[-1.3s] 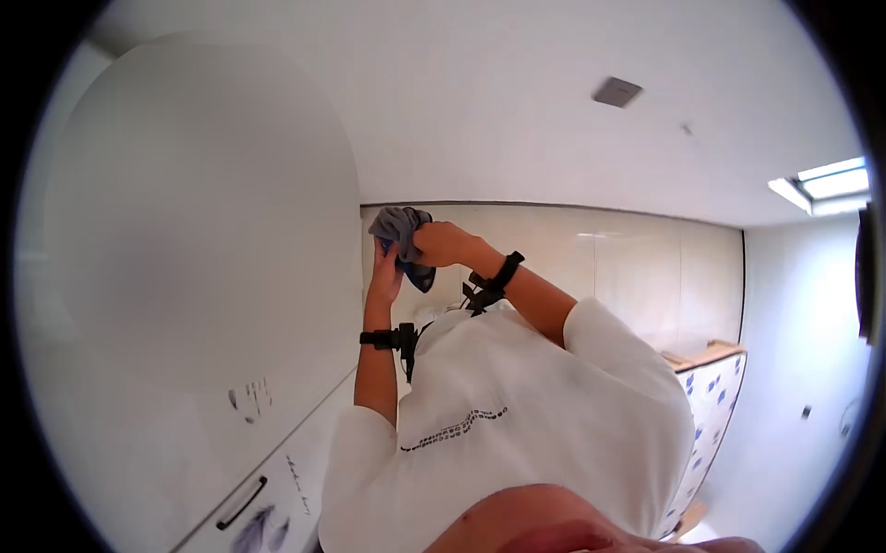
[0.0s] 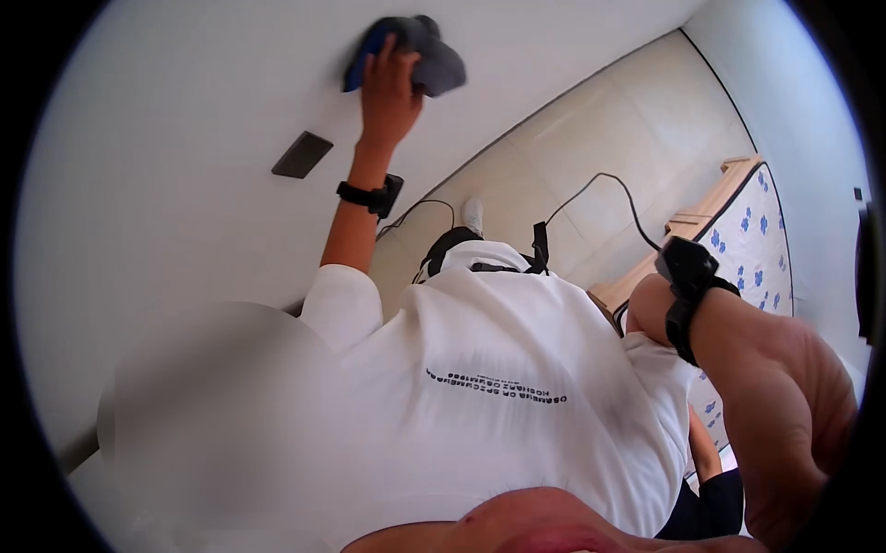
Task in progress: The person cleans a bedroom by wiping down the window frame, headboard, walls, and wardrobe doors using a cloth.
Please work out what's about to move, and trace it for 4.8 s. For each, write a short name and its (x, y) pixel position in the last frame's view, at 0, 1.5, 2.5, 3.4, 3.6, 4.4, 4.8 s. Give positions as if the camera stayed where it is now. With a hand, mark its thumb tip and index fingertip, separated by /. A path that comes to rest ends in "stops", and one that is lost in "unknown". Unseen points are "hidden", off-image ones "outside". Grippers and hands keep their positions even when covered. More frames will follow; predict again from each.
gray and blue cleaning cloth: (408, 57) outside outside outside outside outside outside
left hand: (429, 84)/(432, 57) outside outside outside outside outside outside

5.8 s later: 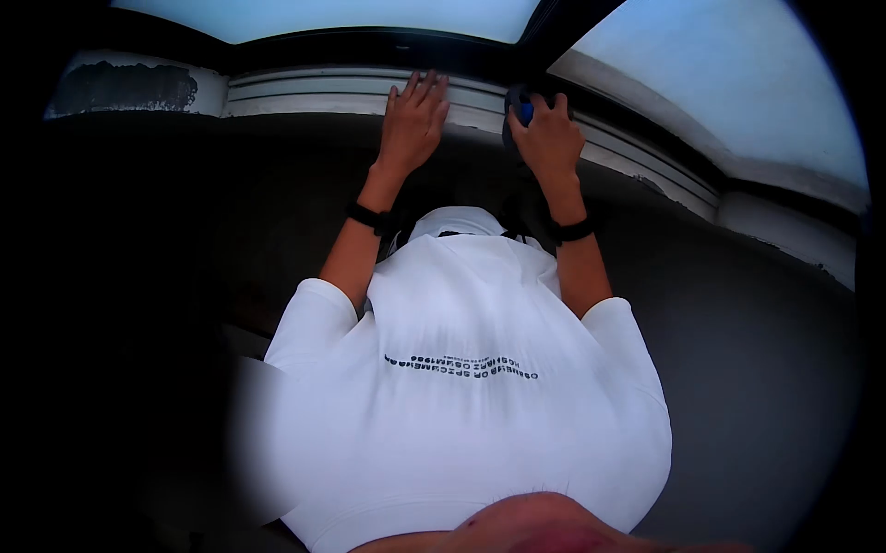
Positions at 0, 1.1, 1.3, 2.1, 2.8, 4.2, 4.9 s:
gray and blue cleaning cloth: (519, 115) (575, 122) (554, 121) (664, 166) (716, 184) (667, 35) (781, 106)
left hand: (442, 108)/(441, 82) (442, 112)/(441, 88) (450, 112)/(446, 86) (551, 53)/(506, 10) (572, 43)/(499, 3) (544, 47)/(504, 3) (546, 46)/(508, 4)
right hand: (514, 113)/(535, 98) (579, 113)/(599, 102) (531, 104)/(551, 85) (667, 152)/(682, 147) (734, 184)/(751, 193) (672, 40)/(732, 38) (783, 103)/(815, 118)

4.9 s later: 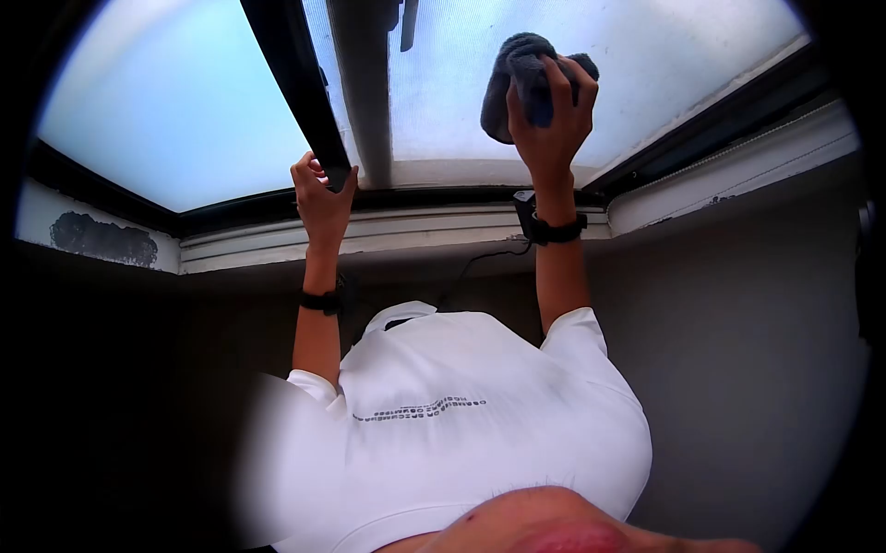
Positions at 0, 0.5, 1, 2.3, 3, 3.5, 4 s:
gray and blue cleaning cloth: (526, 83) (556, 96) (650, 95) (617, 172) (632, 162) (539, 207) (521, 215)
left hand: (355, 166)/(315, 148) (355, 168)/(317, 158) (350, 169)/(314, 164) stops
right hand: (532, 77)/(564, 57) (495, 90)/(535, 72) (665, 81)/(688, 87) (631, 161)/(651, 157) (631, 156)/(652, 153) (530, 199)/(544, 184) (506, 210)/(517, 192)

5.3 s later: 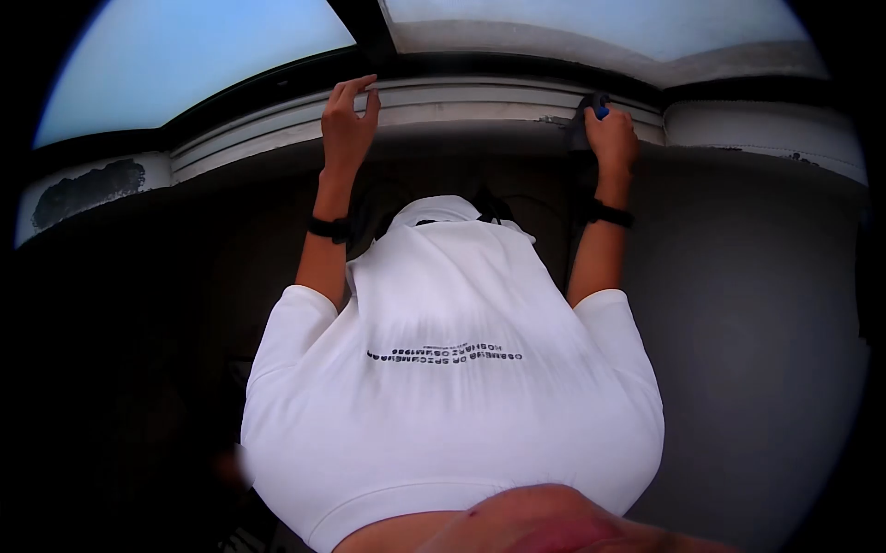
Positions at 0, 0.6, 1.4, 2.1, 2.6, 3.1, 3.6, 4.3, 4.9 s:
gray and blue cleaning cloth: (590, 118) (594, 110) (577, 114) (565, 114) (471, 118) (490, 117) (297, 139) (561, 123) (359, 130)
left hand: (381, 102)/(381, 89) (387, 99)/(390, 84) (389, 101)/(392, 89) (389, 104)/(391, 95) (386, 110)/(386, 106) (261, 132)/(233, 131) (264, 134)/(231, 130) unknown
right hand: (573, 101)/(588, 103) (603, 104)/(614, 107) (561, 106)/(574, 90) (556, 109)/(569, 90) (482, 115)/(490, 94) (479, 107)/(503, 105) (285, 155)/(299, 125) (538, 106)/(560, 114) (367, 120)/(393, 118)

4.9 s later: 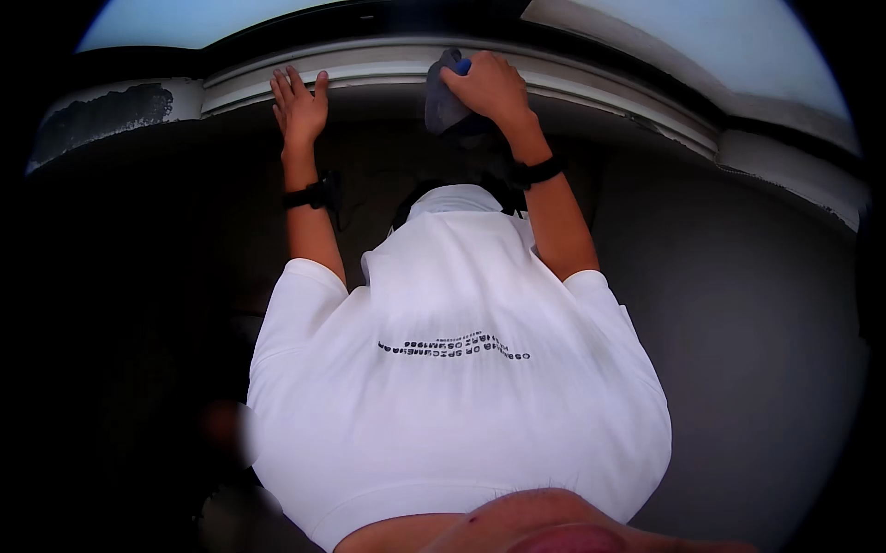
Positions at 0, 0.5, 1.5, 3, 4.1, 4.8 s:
gray and blue cleaning cloth: (448, 91) (597, 117) (580, 95) (543, 87) (652, 123) (616, 304)
left hand: (332, 72)/(294, 63) (330, 71)/(296, 59) (332, 67)/(314, 52) (444, 63)/(452, 47) (449, 61)/(452, 44) (589, 241)/(622, 218)
right hand: (462, 83)/(484, 88) (616, 107)/(622, 116) (556, 65)/(573, 64) (564, 72)/(575, 76) (679, 114)/(679, 121) (642, 304)/(630, 295)

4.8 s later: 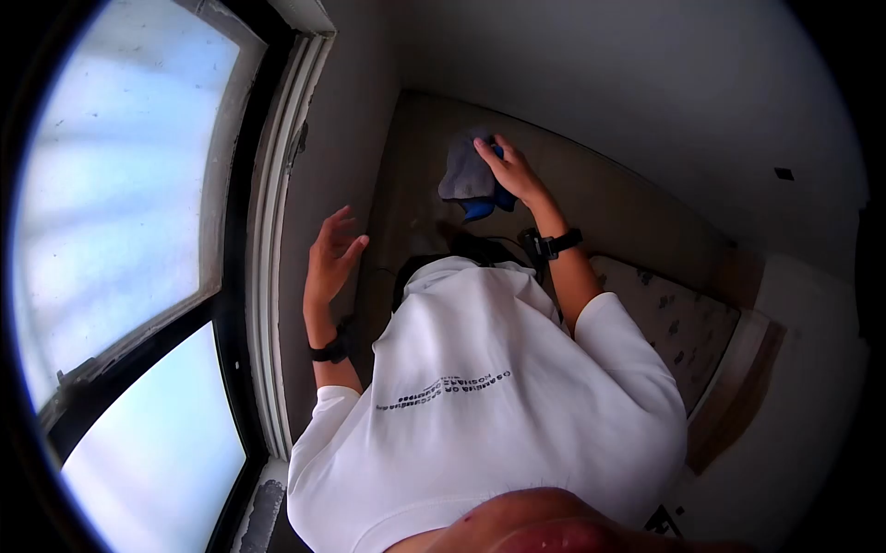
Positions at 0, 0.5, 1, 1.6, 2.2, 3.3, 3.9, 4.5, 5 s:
gray and blue cleaning cloth: (473, 176) (546, 143) (590, 104) outside (599, 27) (694, 57) (704, 81) (763, 86) (732, 134)
left hand: (382, 235)/(359, 196) (542, 154)/(541, 117) (593, 82)/(568, 98) outside (595, 35)/(586, 35) (699, 64)/(704, 59) (697, 91)/(705, 86) (757, 99)/(759, 95) (731, 143)/(728, 136)
right hand: (466, 148)/(471, 147) (560, 160)/(564, 157) (593, 108)/(595, 119) outside (620, 37)/(616, 39) (671, 61)/(678, 55) (686, 84)/(694, 80) (753, 85)/(767, 90) (736, 141)/(734, 140)

